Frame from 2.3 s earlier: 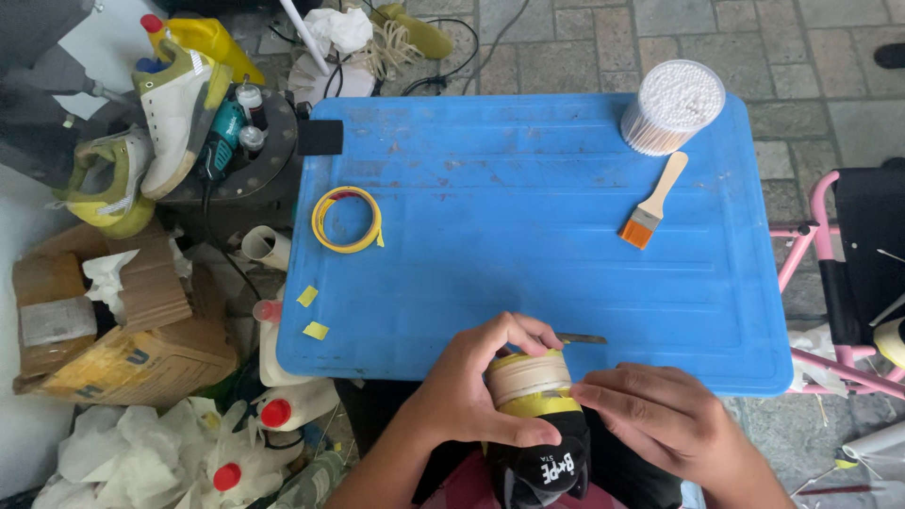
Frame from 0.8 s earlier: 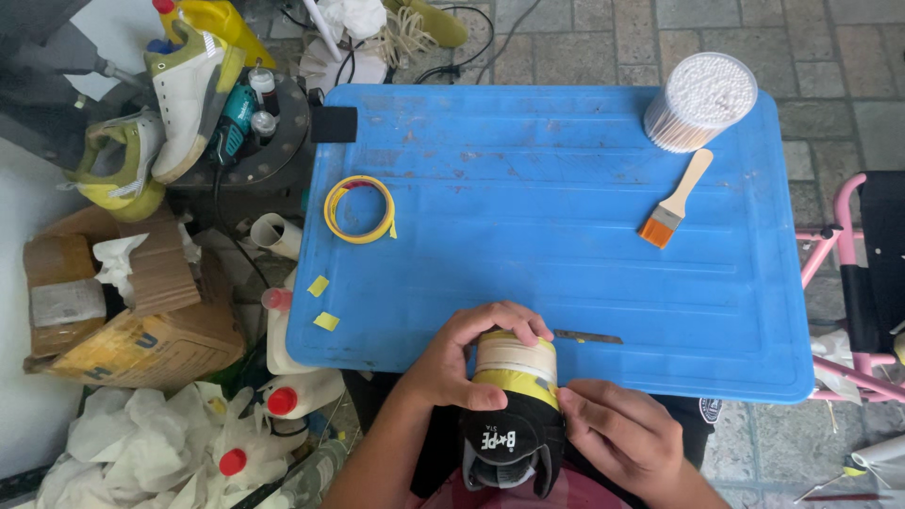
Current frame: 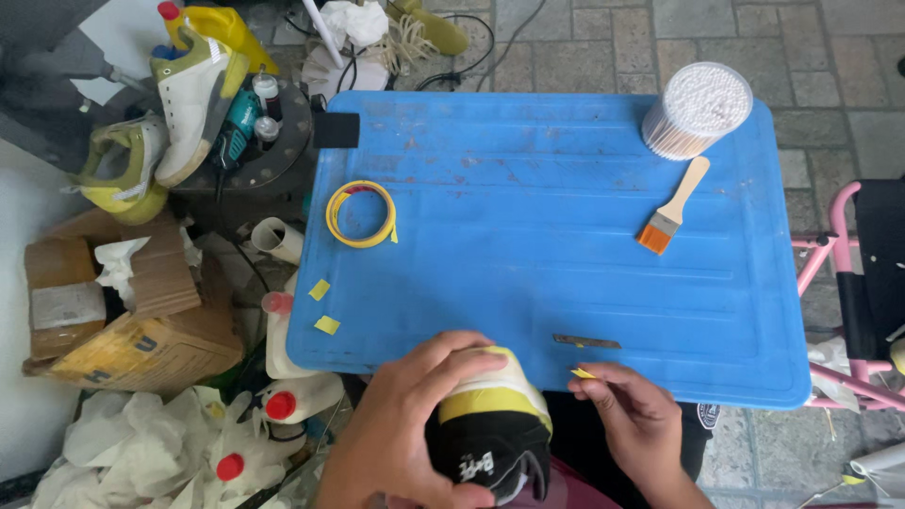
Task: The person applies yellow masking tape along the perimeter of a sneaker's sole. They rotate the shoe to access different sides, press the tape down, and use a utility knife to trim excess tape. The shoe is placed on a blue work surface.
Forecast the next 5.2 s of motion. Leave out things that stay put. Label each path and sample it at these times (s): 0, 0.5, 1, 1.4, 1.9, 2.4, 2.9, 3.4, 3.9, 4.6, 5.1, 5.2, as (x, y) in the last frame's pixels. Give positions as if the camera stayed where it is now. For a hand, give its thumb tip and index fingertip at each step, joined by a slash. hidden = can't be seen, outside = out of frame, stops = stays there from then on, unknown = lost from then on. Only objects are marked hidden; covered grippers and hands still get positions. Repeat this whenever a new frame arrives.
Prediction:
black sneaker with yellow-taped sole: (492, 424) (453, 283) (506, 247) (499, 238) (496, 236) (499, 236) (502, 236) (504, 237) (499, 234) (562, 196) (505, 194) (500, 193)
knife blade wrapped in yellow tape: (581, 373) (644, 277) (557, 278) (476, 299) (474, 291) (486, 281) (496, 274) (508, 263) (581, 276) (678, 295) (616, 276) (608, 279)
left hand: (492, 497)/(494, 360) (403, 383)/(300, 305) (491, 344)/(419, 267) (489, 345)/(416, 262) (486, 344)/(419, 266) (486, 346)/(424, 270) (486, 348)/(427, 273) (487, 348)/(429, 274) (504, 339)/(409, 257) (537, 280)/(481, 213) (490, 275)/(431, 226) (489, 278)/(426, 231)
right hand: (593, 384)/(589, 365) (652, 281)/(634, 282) (565, 287)/(573, 280) (496, 314)/(489, 296) (494, 306)/(486, 282) (502, 294)/(497, 271) (511, 286)/(507, 266) (527, 273)/(520, 253) (586, 284)/(581, 263) (611, 279)/(647, 295) (543, 261)/(584, 270) (534, 263)/(576, 268)

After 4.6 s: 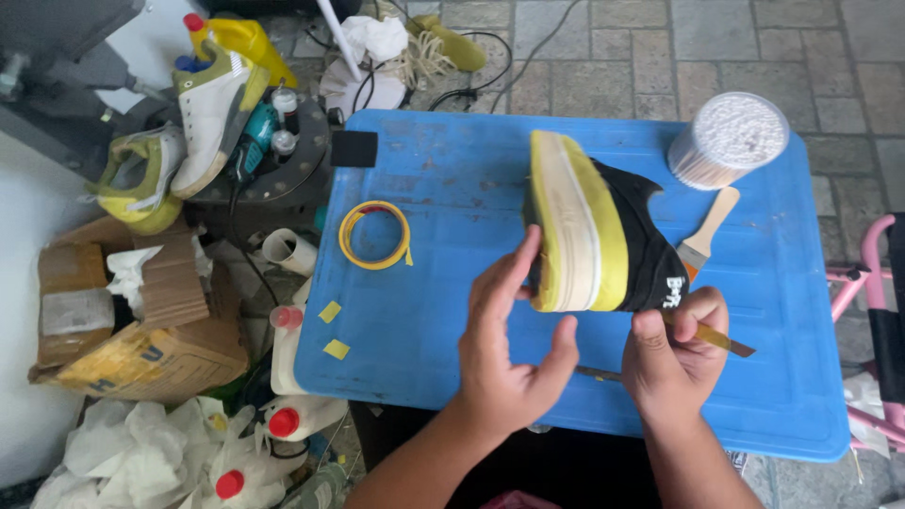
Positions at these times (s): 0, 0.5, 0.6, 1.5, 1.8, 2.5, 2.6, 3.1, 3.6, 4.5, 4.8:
black sneaker with yellow-taped sole: (601, 233) (542, 229) (537, 228) (537, 236) (548, 238) (541, 229) (541, 229) (541, 229) (525, 237) (530, 261) (530, 261)
knife blade wrapped in yellow tape: (714, 338) (654, 319) (645, 321) (648, 323) (659, 335) (655, 322) (647, 326) (635, 322) (636, 311) (685, 263) (686, 264)
left hand: (571, 319)/(520, 251) (521, 311)/(465, 259) (520, 313)/(460, 264) (549, 355)/(500, 324) (563, 371)/(544, 343) (605, 439)/(594, 411) (582, 407)/(566, 379) (550, 309)/(518, 287) (502, 320)/(469, 306) (503, 273)/(448, 224) (512, 269)/(447, 232)
right hand: (642, 317)/(679, 335) (576, 297)/(619, 309) (567, 300)/(610, 308) (567, 324)/(622, 311) (602, 341)/(643, 330) (599, 335)/(636, 325) (595, 342)/(629, 329) (587, 348)/(614, 328) (591, 332)/(616, 319) (629, 273)/(662, 264) (626, 274)/(662, 264)

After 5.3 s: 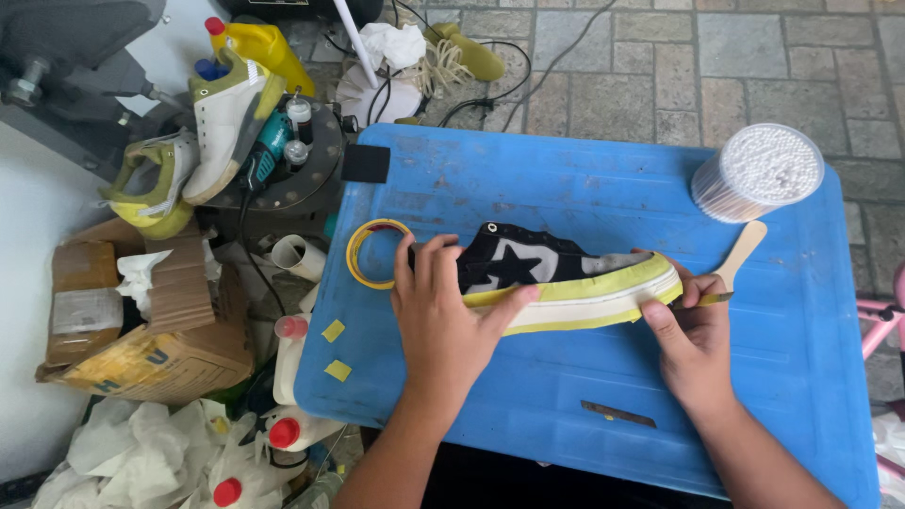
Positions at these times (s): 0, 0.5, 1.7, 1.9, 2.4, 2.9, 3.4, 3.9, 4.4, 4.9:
knife blade wrapped in yellow tape: (711, 298) (712, 299) (716, 321) (712, 321) (723, 317) (723, 318) (722, 305) (729, 304) (710, 299) (725, 321)
left hand: (531, 290)/(461, 251) (520, 289)/(466, 246) (574, 311)/(485, 240) (577, 283)/(507, 224) (460, 278)/(455, 243) (433, 306)/(401, 250) (450, 305)/(405, 244) (419, 301)/(392, 246) (428, 329)/(404, 277) (459, 328)/(438, 276)
right hand: (647, 304)/(684, 299) (647, 303)/(686, 299) (619, 337)/(692, 314) (626, 325)/(690, 312) (637, 331)/(696, 313) (644, 323)/(698, 314) (662, 307)/(697, 311) (669, 310)/(702, 310) (651, 310)/(692, 293) (651, 303)/(707, 311)

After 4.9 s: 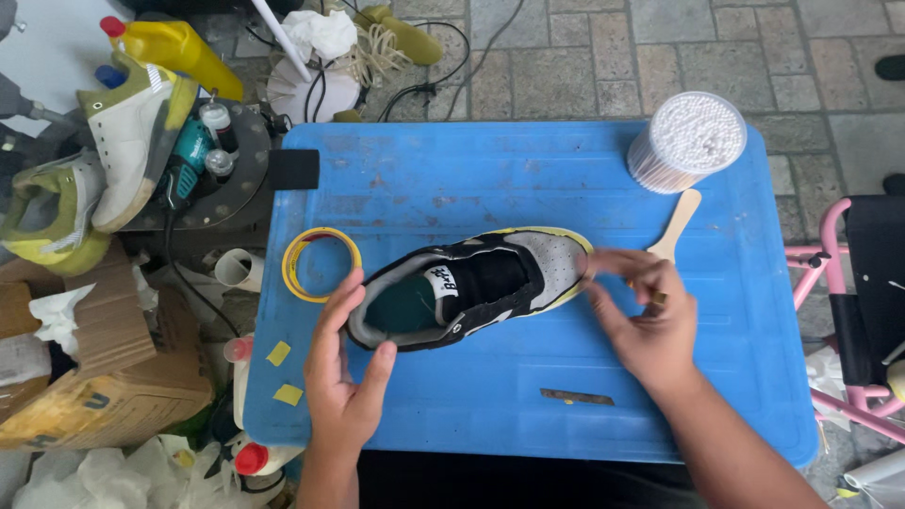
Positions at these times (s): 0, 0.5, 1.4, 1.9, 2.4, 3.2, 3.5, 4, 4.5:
black sneaker with yellow-taped sole: (470, 287) (467, 284) (485, 278) (492, 279) (488, 272) (473, 273) stops
knife blade wrapped in yellow tape: (658, 296) (642, 279) (660, 289) (664, 288) (656, 282) (622, 311) (606, 316) (612, 329) (612, 329)
roll of yellow masking tape: (321, 264) (321, 264) (321, 264) (321, 264) (321, 264) (321, 264) (321, 264) (340, 291) (576, 393)
left hand: (392, 338)/(363, 286) (456, 317)/(435, 290) (432, 216)/(429, 208) (440, 223)/(438, 214) (437, 210)/(434, 198) (382, 284)/(361, 234) (322, 312)/(305, 280) (332, 340)/(333, 309) (545, 445)/(536, 384)
right hand: (589, 285)/(639, 288) (574, 290)/(631, 277) (588, 290)/(636, 291) (596, 282)/(640, 291) (592, 280)/(635, 286) (598, 313)/(609, 305) (580, 336)/(594, 310) (619, 288)/(648, 272) (603, 363)/(577, 332)

